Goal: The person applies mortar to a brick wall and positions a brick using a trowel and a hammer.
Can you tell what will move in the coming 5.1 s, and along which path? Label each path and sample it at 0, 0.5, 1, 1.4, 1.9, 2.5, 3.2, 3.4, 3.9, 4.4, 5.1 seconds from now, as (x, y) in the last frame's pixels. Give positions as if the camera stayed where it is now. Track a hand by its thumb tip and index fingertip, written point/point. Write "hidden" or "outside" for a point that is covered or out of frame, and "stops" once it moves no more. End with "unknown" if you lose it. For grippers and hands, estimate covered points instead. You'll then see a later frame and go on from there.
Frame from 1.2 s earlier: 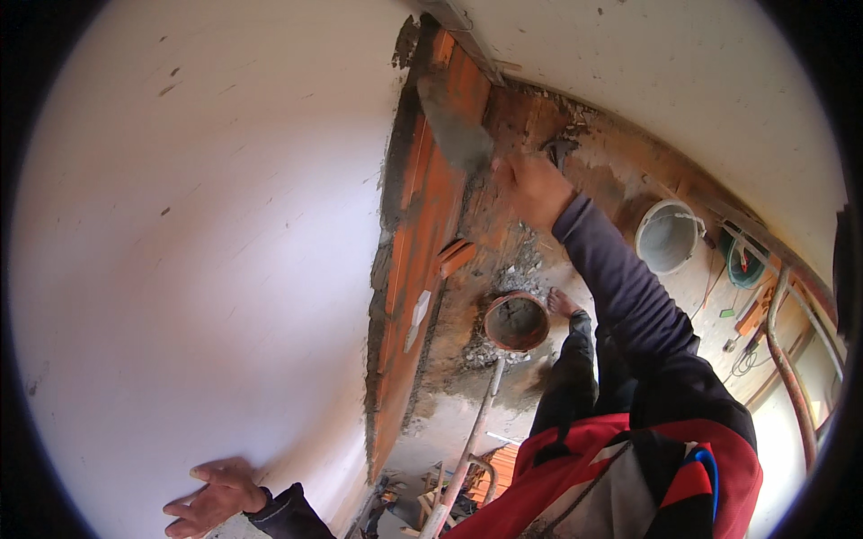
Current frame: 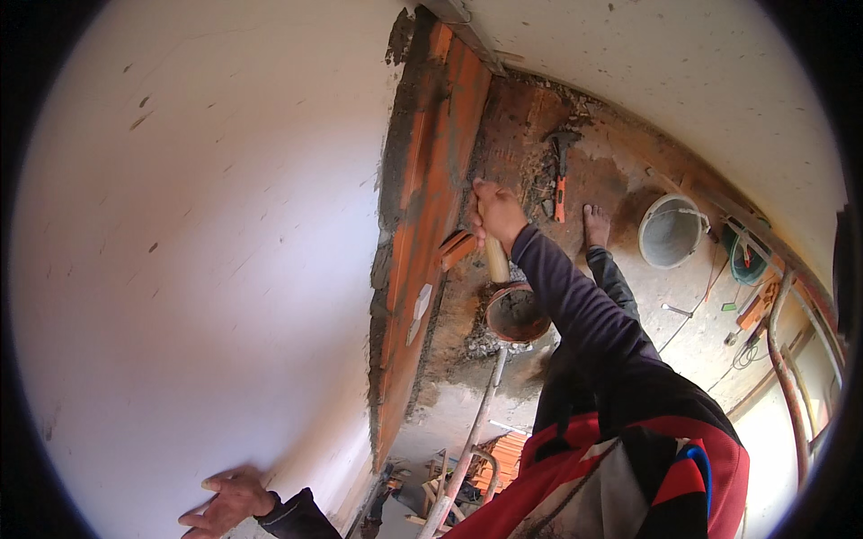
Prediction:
steel trowel with wooden handle: (492, 248) (496, 96) (467, 118) (479, 122) (458, 130) (450, 137) (447, 132) (449, 135) (450, 148) (429, 240) (469, 256)
left hand: (202, 477)/(177, 517) (197, 487)/(176, 525) (192, 498)/(174, 524) (190, 497)/(171, 522) (195, 494)/(180, 507) (207, 515)/(176, 526) (199, 499)/(175, 513) (199, 493)/(183, 510) (193, 494)/(177, 520) (176, 480)/(163, 518) (169, 485)/(156, 508)
right hand: (474, 184)/(463, 197) (494, 139)/(503, 131) (463, 162)/(471, 162) (483, 159)/(484, 169) (481, 151)/(479, 168) (471, 159)/(473, 181) (470, 154)/(465, 162) (469, 160)/(459, 168) (474, 166)/(461, 181) (447, 259)/(452, 278) (456, 262)/(459, 256)

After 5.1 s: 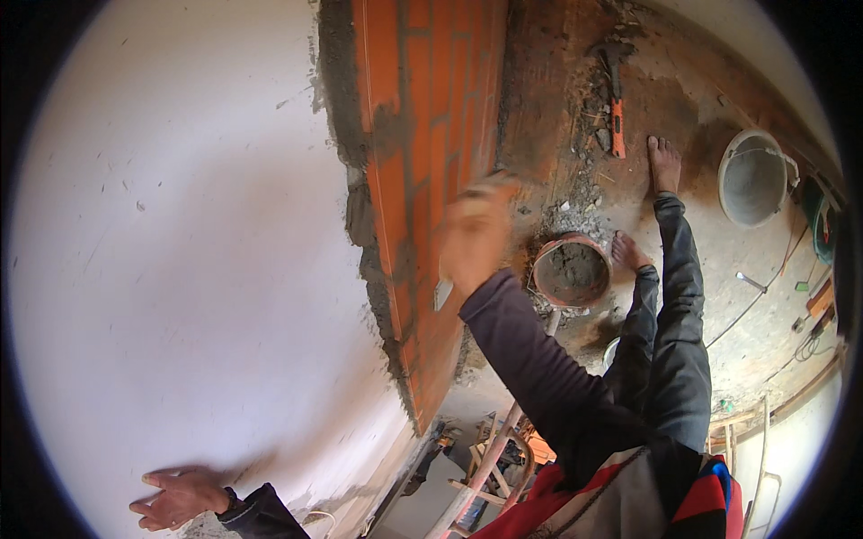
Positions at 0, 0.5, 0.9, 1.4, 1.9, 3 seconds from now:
steel trowel with wooden handle: (479, 195) (463, 143) (427, 149) (433, 152) (435, 189) (435, 175)
right hand: (461, 205)/(464, 197) (487, 195)/(485, 205) (457, 176)/(464, 201) (464, 176)/(464, 204) (466, 214)/(463, 239) (457, 189)/(469, 217)

